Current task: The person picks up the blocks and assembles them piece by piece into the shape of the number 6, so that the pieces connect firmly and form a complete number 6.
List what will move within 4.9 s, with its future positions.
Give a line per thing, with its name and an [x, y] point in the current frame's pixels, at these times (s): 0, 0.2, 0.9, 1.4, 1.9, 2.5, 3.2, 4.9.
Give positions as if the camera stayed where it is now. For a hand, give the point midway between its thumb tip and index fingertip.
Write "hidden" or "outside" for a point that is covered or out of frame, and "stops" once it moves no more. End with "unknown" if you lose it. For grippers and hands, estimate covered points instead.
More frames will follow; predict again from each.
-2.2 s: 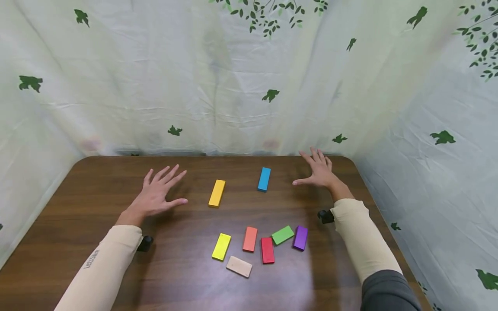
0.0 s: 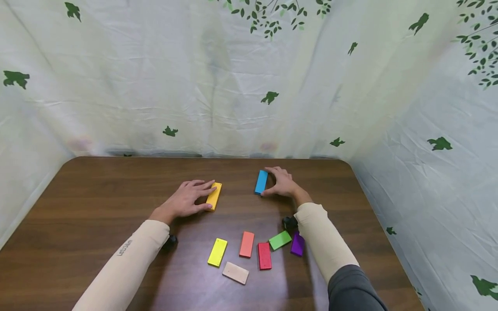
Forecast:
blue wooden block: [261, 181] [261, 182] [261, 182] [259, 181] [251, 180] [241, 177] [234, 174] [221, 171]
right hand: [256, 180] [255, 180] [256, 180] [253, 180] [246, 179] [236, 176] [228, 173] [216, 170]

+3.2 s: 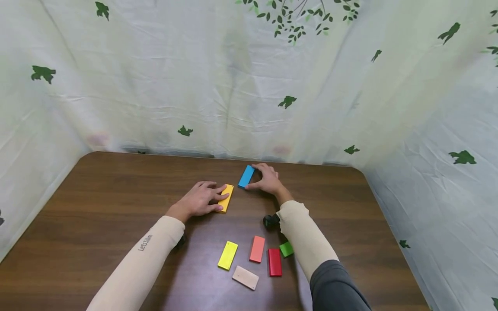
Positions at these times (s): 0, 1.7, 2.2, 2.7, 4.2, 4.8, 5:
blue wooden block: [247, 176] [235, 173] [234, 174] hidden [236, 174] stops
right hand: [241, 175] [229, 172] [229, 172] unknown

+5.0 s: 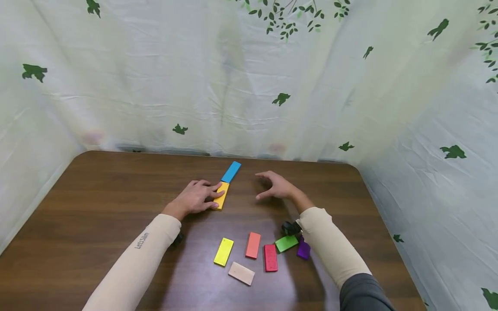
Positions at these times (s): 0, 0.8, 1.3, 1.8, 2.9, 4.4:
purple wooden block: [303, 250] [303, 250] [303, 250] [308, 247] [305, 226] [268, 217]
right hand: [249, 186] [277, 217] [292, 235] [298, 243] [298, 224] [264, 215]

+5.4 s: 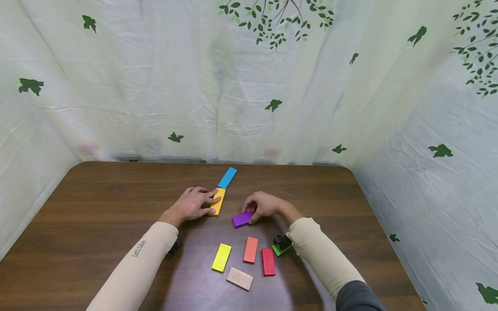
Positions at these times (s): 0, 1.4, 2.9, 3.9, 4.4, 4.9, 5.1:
purple wooden block: [243, 219] [225, 222] stops
right hand: [238, 218] [220, 222] [218, 222] [222, 218] [234, 234] [238, 248] [239, 250]

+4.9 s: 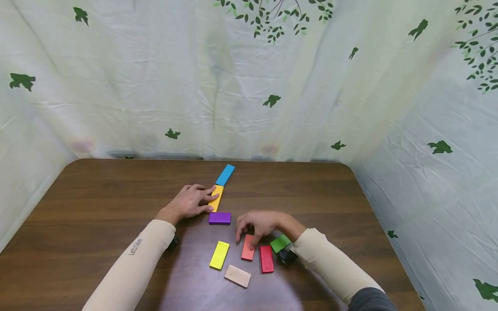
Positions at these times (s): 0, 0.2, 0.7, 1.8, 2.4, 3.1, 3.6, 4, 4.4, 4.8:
coral orange wooden block: [248, 247] [248, 247] [249, 247] [247, 235] [246, 226] [243, 219] stops
right hand: [236, 246] [237, 248] [240, 250] [242, 235] [240, 227] [237, 221] stops

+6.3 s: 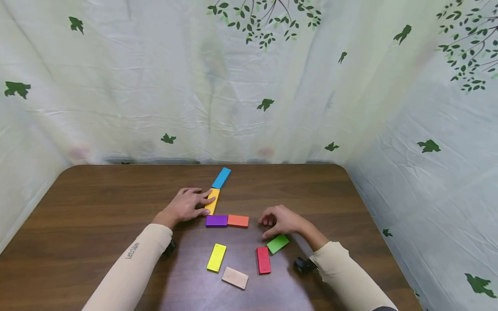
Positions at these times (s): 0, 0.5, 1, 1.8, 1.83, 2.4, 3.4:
green wooden block: [278, 244] [278, 244] [278, 243] [275, 241] [275, 240] [270, 235] [256, 231]
right hand: [254, 231] [265, 241] [274, 242] [272, 238] [271, 238] [265, 231] [252, 225]

